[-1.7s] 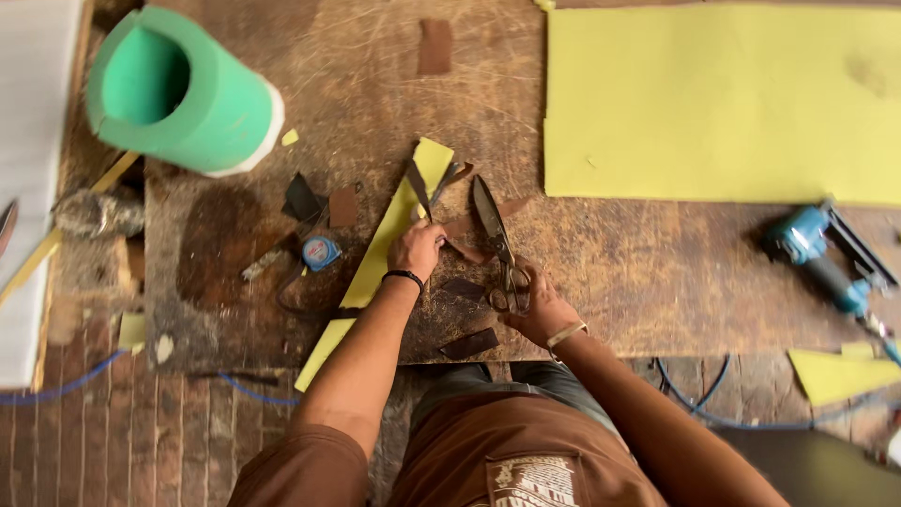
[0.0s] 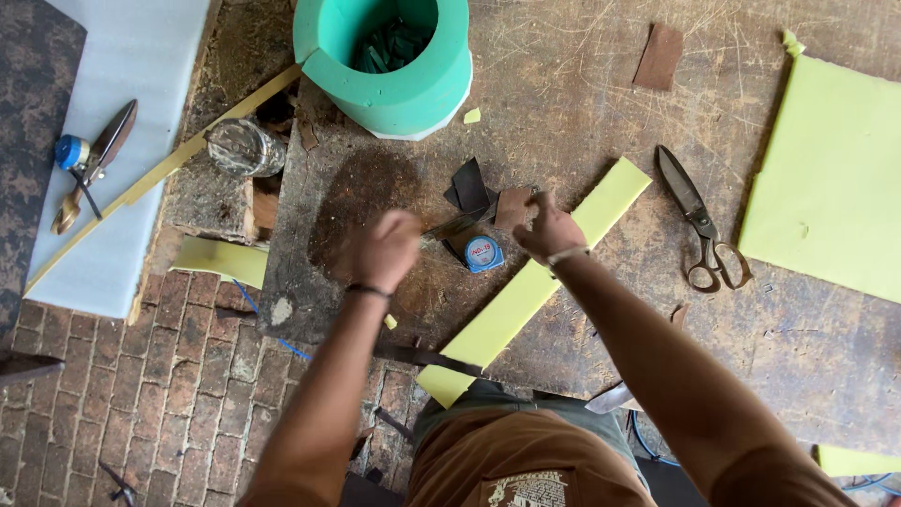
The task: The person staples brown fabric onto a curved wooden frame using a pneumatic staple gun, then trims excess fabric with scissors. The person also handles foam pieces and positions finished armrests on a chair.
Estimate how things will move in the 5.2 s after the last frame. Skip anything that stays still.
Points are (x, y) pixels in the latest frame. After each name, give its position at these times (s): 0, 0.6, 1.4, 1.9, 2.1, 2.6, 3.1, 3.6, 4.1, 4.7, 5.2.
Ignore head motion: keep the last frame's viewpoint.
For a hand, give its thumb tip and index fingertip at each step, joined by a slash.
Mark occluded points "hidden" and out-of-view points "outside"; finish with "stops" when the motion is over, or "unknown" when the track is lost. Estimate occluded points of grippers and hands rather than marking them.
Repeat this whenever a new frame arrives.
long yellow foam strip: (535, 283) (535, 283) (540, 285) (552, 298) (548, 295) (427, 252) (259, 491) (375, 398) hidden hidden hidden
strip of metal staples: hidden hidden hidden hidden hidden hidden (530, 214) (508, 187) (512, 173) (557, 203) (896, 374)
black fabric scrap: (469, 186) (462, 193) (379, 408) hidden hidden hidden hidden hidden hidden hidden hidden
left hand: (410, 226)/(408, 220) (460, 184)/(463, 178) (386, 408)/(373, 412) (474, 362)/(442, 326) (515, 364)/(495, 310) (399, 315)/(383, 282) (324, 474)/(316, 461) (492, 242)/(482, 226) (524, 207)/(504, 170) (547, 220)/(540, 184) (879, 372)/(874, 355)
right hand: (522, 231)/(536, 206) (509, 224)/(515, 218) (535, 329)/(523, 281) (535, 332)/(531, 295) (542, 319)/(558, 295) (535, 295)/(541, 282) (537, 216)/(556, 188) (593, 241)/(599, 233) (650, 317)/(650, 313) outside outside

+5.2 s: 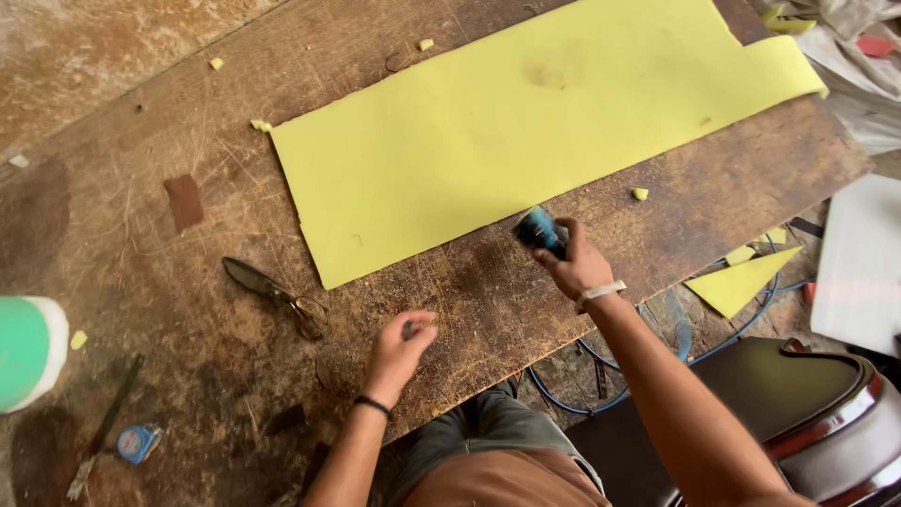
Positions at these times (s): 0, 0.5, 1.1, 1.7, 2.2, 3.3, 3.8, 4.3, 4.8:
blue pneumatic staple gun: (543, 234) (536, 268) (552, 294) (546, 316) (521, 325) (485, 318) (343, 335) (211, 360) (210, 363)
strip of metal staples: (410, 330) (425, 327) (455, 321) (518, 313) (463, 314) (297, 380) (8, 400) (69, 423) (72, 410)
left hand: (431, 323)/(429, 308) (499, 303)/(477, 249) (481, 319)/(472, 321) (519, 318)/(510, 296) (489, 320)/(483, 301) (310, 377)/(317, 374) (23, 407)/(29, 404) (77, 384)/(95, 363) (131, 375)/(122, 347)
right hand: (534, 247)/(559, 219) (528, 263)/(511, 254) (579, 285)/(558, 285) (559, 315)/(525, 306) (537, 324)/(514, 318) (504, 310)/(484, 307) (349, 319)/(335, 313) (221, 348)/(211, 346) (221, 355)/(215, 349)

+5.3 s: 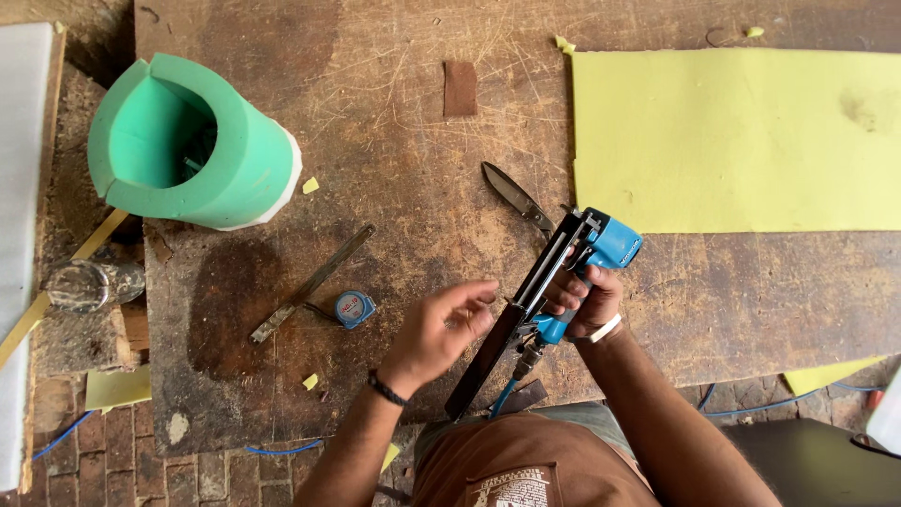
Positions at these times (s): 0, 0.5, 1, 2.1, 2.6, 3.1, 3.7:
blue pneumatic staple gun: (570, 270) (637, 285) (728, 347) outside outside outside outside
large yellow foam sheet: (739, 141) (739, 141) (739, 141) (739, 141) (715, 152) (782, 127) outside
left hand: (499, 311)/(501, 275) (496, 335)/(506, 309) (560, 292)/(574, 333) (689, 263)/(687, 266) (819, 233)/(812, 175) outside outside
right hand: (590, 267)/(570, 256) (631, 277)/(612, 267) (617, 296)/(587, 280) (855, 329)/(831, 288) outside outside outside

